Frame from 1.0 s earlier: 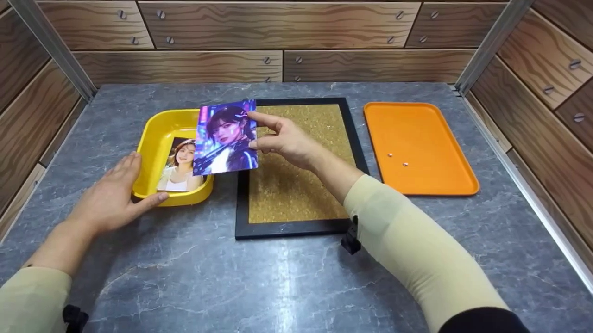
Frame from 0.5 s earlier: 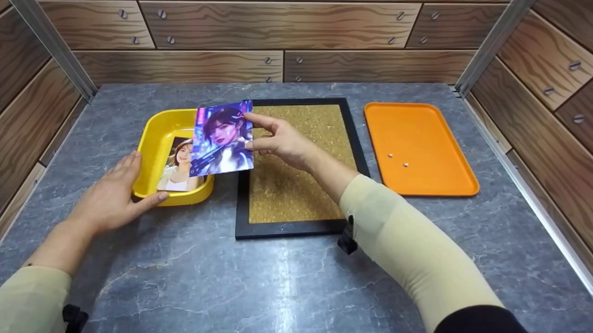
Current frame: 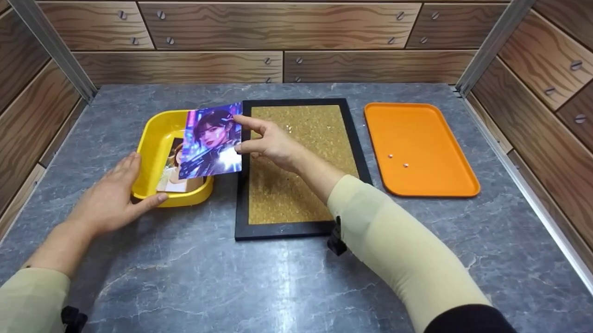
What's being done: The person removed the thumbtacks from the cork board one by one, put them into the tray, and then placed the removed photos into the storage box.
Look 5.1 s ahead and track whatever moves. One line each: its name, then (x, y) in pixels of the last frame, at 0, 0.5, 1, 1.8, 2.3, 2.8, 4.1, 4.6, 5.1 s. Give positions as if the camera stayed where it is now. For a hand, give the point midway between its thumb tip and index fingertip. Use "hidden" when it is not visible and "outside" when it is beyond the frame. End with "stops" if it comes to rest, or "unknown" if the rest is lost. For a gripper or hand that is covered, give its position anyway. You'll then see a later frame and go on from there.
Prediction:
purple neon portrait photo: (212, 141) (203, 145) (194, 149) (187, 152) (184, 154) (182, 156) (179, 158) (182, 160) (182, 166)
right hand: (244, 139) (236, 142) (227, 146) (220, 148) (216, 150) (213, 153) (204, 159) (206, 156) (217, 149)

